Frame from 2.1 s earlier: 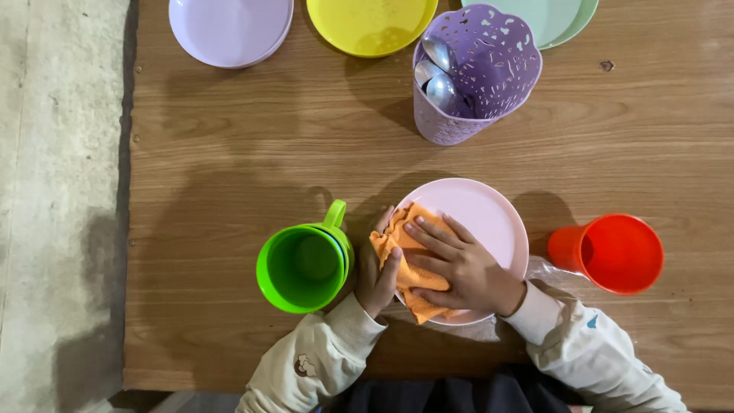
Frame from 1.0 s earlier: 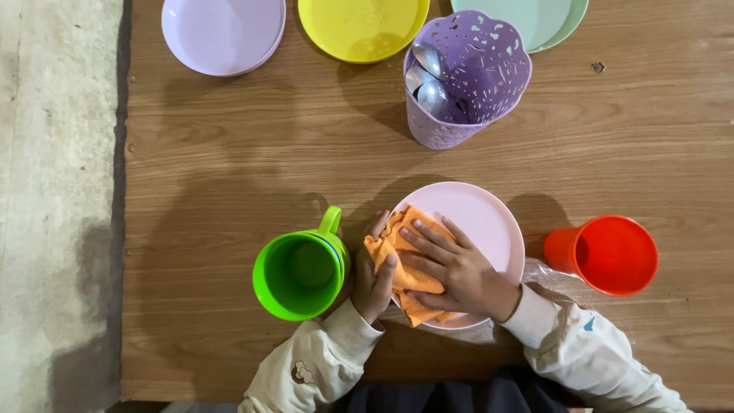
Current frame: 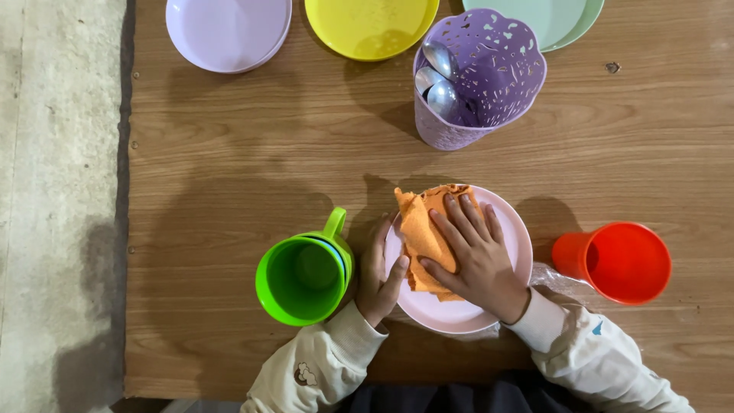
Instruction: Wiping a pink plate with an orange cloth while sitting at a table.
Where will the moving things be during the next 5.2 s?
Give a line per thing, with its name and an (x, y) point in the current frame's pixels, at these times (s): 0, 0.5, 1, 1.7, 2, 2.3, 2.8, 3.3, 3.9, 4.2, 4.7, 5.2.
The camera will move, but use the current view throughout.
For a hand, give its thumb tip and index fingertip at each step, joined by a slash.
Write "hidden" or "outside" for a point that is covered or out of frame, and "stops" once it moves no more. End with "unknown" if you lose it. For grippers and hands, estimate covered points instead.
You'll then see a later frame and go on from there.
orange cloth: (439, 239) (416, 266) (438, 238) (415, 265) (439, 239) (432, 243) (425, 251) (467, 249) (444, 234) (419, 256) (431, 241) (415, 261)
right hand: (420, 261)/(431, 211) (410, 299)/(401, 262) (419, 260)/(431, 211) (414, 298)/(403, 257) (424, 261)/(432, 213) (420, 271)/(423, 222) (414, 282)/(412, 230) (444, 268)/(476, 225) (429, 255)/(445, 205) (414, 292)/(404, 243) (420, 269)/(428, 217) (413, 299)/(402, 254)

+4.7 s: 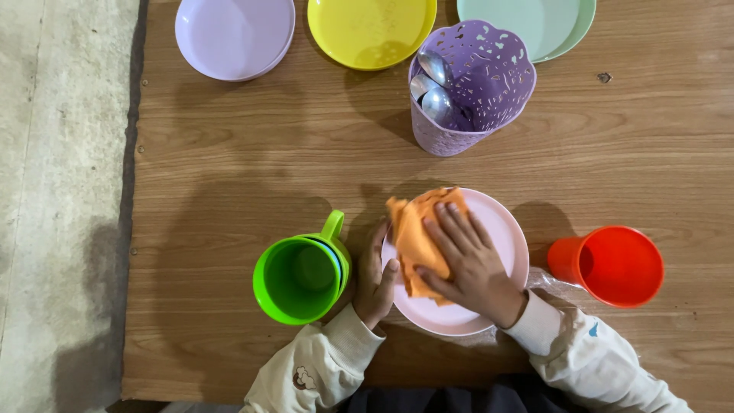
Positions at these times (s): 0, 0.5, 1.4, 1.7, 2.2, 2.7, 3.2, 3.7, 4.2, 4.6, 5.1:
orange cloth: (428, 243) (412, 263) (425, 246) (416, 280) (434, 244) (418, 278) (437, 244) (416, 273) (430, 258) (445, 270) (471, 306)
left hand: (391, 263)/(389, 223) (391, 262)/(387, 221) (404, 263)/(393, 220) (399, 265)/(391, 222) (400, 263)/(393, 222) (405, 268)/(389, 223) (402, 266)/(395, 221) (401, 269)/(393, 227) (391, 261)/(394, 226) (393, 252)/(392, 222) (388, 248)/(398, 216)
right hand: (417, 271)/(425, 219) (410, 300)/(399, 255) (417, 275)/(421, 224) (417, 311)/(407, 280) (419, 269)/(429, 218) (415, 311)/(407, 279) (418, 268)/(435, 212) (414, 307)/(405, 270) (428, 283)/(423, 247) (449, 297)/(446, 254) (484, 337)/(474, 278)

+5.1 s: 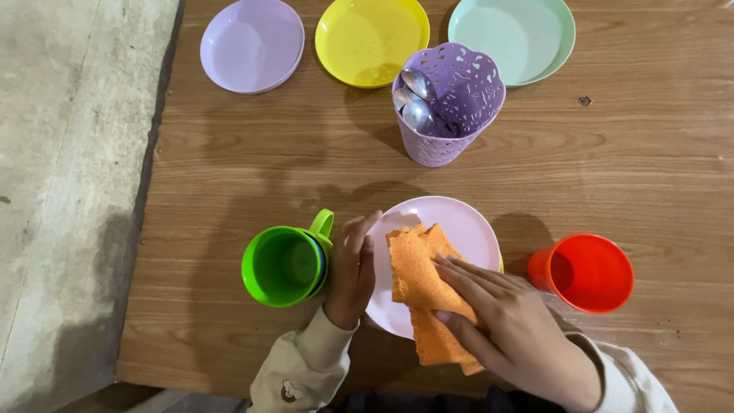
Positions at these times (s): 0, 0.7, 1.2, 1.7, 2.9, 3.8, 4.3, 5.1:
pink plate: (431, 271) (474, 279) (483, 244) (477, 246) (482, 254) (504, 270) (506, 247) (464, 232)
orange cloth: (434, 293) (523, 257) (540, 211) (496, 232) (443, 266) (470, 270) (451, 303) (471, 266)
left hand: (369, 244)/(379, 214) (371, 263)/(372, 207) (391, 270)/(396, 204) (383, 264)/(399, 204) (362, 264)/(428, 211) (379, 270)/(449, 226) (360, 255)/(444, 218) (398, 273)/(413, 203)
right hand: (444, 321)/(437, 267) (511, 323)/(508, 251) (519, 271)/(525, 207) (487, 291)/(486, 226) (442, 305)/(429, 256) (473, 307)/(473, 247) (437, 370)/(415, 314) (461, 302)/(471, 269)

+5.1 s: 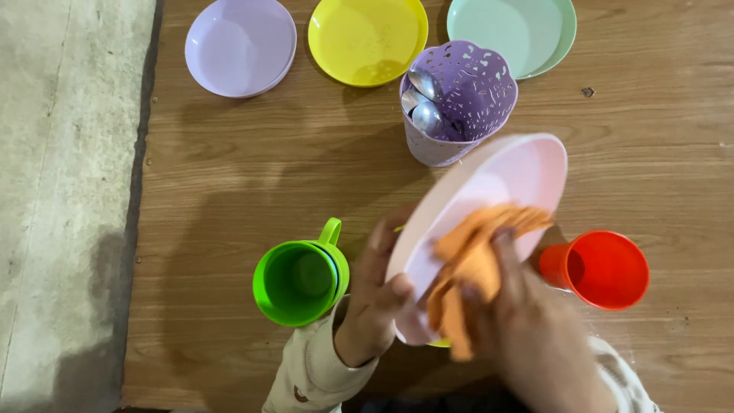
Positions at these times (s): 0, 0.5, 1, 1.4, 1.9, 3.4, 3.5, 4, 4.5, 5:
pink plate: (477, 237) (489, 252) (457, 211) (474, 243) (484, 246) (463, 220) (485, 233) (476, 234) (479, 242) (483, 235)
orange cloth: (478, 265) (500, 232) (434, 304) (494, 233) (474, 252) (447, 294) (465, 274) (442, 285) (495, 228) (455, 269)
left hand: (412, 285)/(421, 208) (431, 287)/(450, 217) (400, 270)/(411, 201) (417, 302)/(431, 216) (415, 303)/(441, 215) (421, 283)/(424, 205) (430, 280)/(445, 212) (405, 284)/(421, 212) (426, 287)/(443, 212) (417, 274)/(435, 209)
right hand: (469, 302)/(478, 268) (500, 269)/(529, 195) (440, 344)/(434, 278) (446, 277)/(439, 249) (420, 302)/(434, 241) (424, 334)/(428, 286) (421, 306)/(432, 262) (407, 294)/(424, 247) (456, 258)/(460, 226) (413, 293)/(438, 242)

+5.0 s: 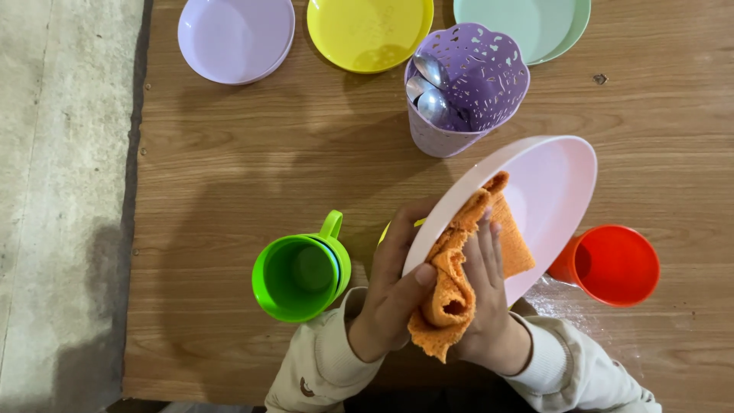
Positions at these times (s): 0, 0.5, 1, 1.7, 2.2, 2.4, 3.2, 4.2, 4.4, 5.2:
pink plate: (500, 233) (491, 244) (504, 251) (491, 237) (494, 249) (489, 243) (500, 256) (495, 244) stops
orange cloth: (466, 266) (504, 229) (481, 255) (448, 289) (528, 220) (531, 223) (531, 232) (511, 235) (466, 275) (472, 253)
left hand: (430, 274)/(447, 205) (425, 290)/(440, 207) (433, 282)/(455, 210) (416, 287)/(438, 209) (422, 300)/(447, 219) (416, 297)/(436, 216) (453, 309)/(460, 216) (427, 302)/(445, 210) (431, 286)/(441, 207) (429, 265)/(445, 206)
right hand: (421, 290)/(449, 238) (463, 260)/(446, 245) (434, 298)/(452, 242) (416, 302)/(426, 264) (494, 251)/(498, 227) (488, 256)/(499, 227) (513, 251)/(527, 213) (450, 252)/(509, 194) (410, 311)/(439, 256) (416, 288)/(445, 226)

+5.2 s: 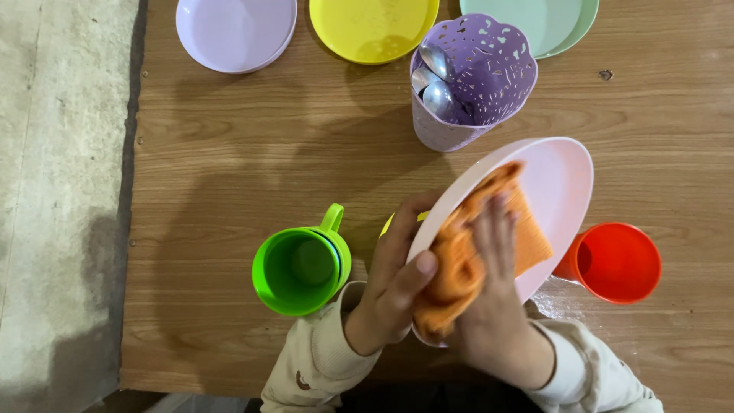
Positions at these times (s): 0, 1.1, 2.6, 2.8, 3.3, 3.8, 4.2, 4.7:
pink plate: (500, 239) (500, 232) (484, 215) (499, 237) (487, 221) (495, 237) (495, 233) (499, 240)
orange cloth: (475, 250) (467, 268) (445, 291) (502, 231) (457, 262) (513, 211) (479, 255) (495, 230)
left hand: (433, 262)/(449, 202) (430, 258)/(451, 198) (432, 279)/(450, 192) (435, 277)/(453, 200) (427, 256)/(438, 187) (448, 273)/(458, 198) (448, 275)/(460, 195) (435, 271)/(452, 203)
right hand: (417, 284)/(449, 222) (413, 310)/(458, 258) (435, 322)/(442, 270) (473, 258)/(512, 203) (433, 305)/(463, 251) (490, 240)/(502, 214) (455, 285)/(487, 241) (468, 279)/(508, 213)

